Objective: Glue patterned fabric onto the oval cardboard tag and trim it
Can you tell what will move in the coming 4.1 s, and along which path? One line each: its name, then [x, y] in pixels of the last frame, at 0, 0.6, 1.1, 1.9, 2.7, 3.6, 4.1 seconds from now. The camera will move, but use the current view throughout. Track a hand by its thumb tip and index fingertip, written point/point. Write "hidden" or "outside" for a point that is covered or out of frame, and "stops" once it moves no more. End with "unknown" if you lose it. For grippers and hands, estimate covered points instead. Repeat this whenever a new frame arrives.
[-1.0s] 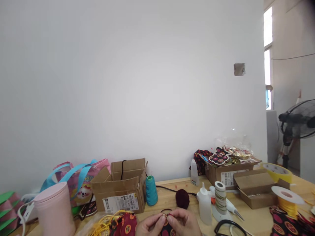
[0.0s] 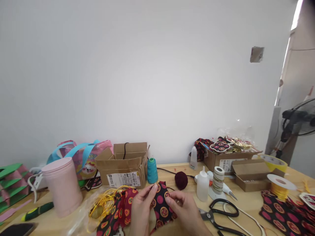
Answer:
patterned fabric-covered tag: [162, 205] [165, 196] [164, 191] [168, 186] [161, 203] [160, 206] [166, 197]
left hand: [159, 187]/[162, 184] [167, 194]/[167, 188] [169, 196]/[166, 186] [164, 195]/[159, 184] [161, 189]/[158, 183] [160, 188]/[158, 185] [165, 191]/[166, 186]
right hand: [165, 197]/[162, 196] [168, 198]/[167, 192] [168, 203]/[170, 193] [172, 197]/[173, 187] [162, 206]/[163, 211] [162, 205]/[163, 216] [169, 194]/[164, 202]

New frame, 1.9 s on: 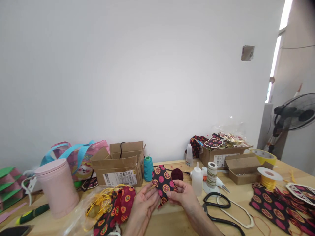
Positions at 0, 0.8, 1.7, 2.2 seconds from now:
patterned fabric-covered tag: [163, 184] [156, 199] [156, 202] [161, 194]
left hand: [160, 192]/[155, 182] [156, 186]/[154, 181] [155, 186]/[154, 183] [161, 188]/[161, 183]
right hand: [167, 193]/[168, 184] [158, 202]/[159, 207] [158, 202]/[159, 212] [164, 191]/[159, 198]

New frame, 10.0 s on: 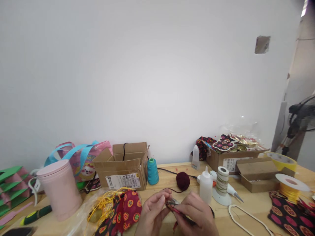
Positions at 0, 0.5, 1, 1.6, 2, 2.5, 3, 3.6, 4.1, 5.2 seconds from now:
patterned fabric-covered tag: [175, 213] [175, 212] [176, 221] [180, 222] [180, 221] [180, 219] [177, 219] [177, 213] [177, 211] [171, 193]
left hand: [164, 197]/[167, 194] [171, 203]/[172, 197] [171, 201]/[174, 203] [177, 205]/[178, 205] [175, 204]/[176, 203] [174, 203]/[174, 203] [171, 200]/[176, 196] [173, 200]/[176, 195] [177, 207]/[180, 209] [176, 205]/[174, 207]
right hand: [177, 207]/[172, 211] [176, 205]/[173, 208] [174, 204]/[172, 211] [176, 203]/[179, 213] [176, 202]/[174, 206] [175, 202]/[174, 204] [176, 201]/[174, 200] [175, 202]/[174, 200] [177, 199]/[177, 201] [174, 205]/[173, 206]

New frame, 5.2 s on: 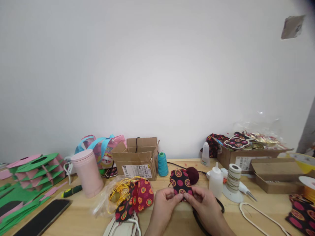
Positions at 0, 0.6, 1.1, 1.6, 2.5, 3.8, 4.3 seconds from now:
patterned fabric-covered tag: [181, 184] [182, 181] [182, 181] [183, 185] [188, 194] [167, 186] [165, 184]
black scissors: [206, 215] [206, 215] [206, 215] [206, 215] [206, 215] [194, 204] [193, 198]
left hand: [185, 194]/[184, 196] [186, 194]/[185, 196] [186, 195]/[186, 195] [188, 197]/[188, 194] [193, 206]/[193, 201] [169, 184]/[165, 176] [167, 181]/[162, 176]
right hand: [184, 194]/[182, 195] [184, 193]/[186, 200] [185, 189]/[186, 196] [185, 189]/[184, 193] [191, 184]/[187, 186] [205, 216]/[198, 201] [190, 202]/[187, 199]

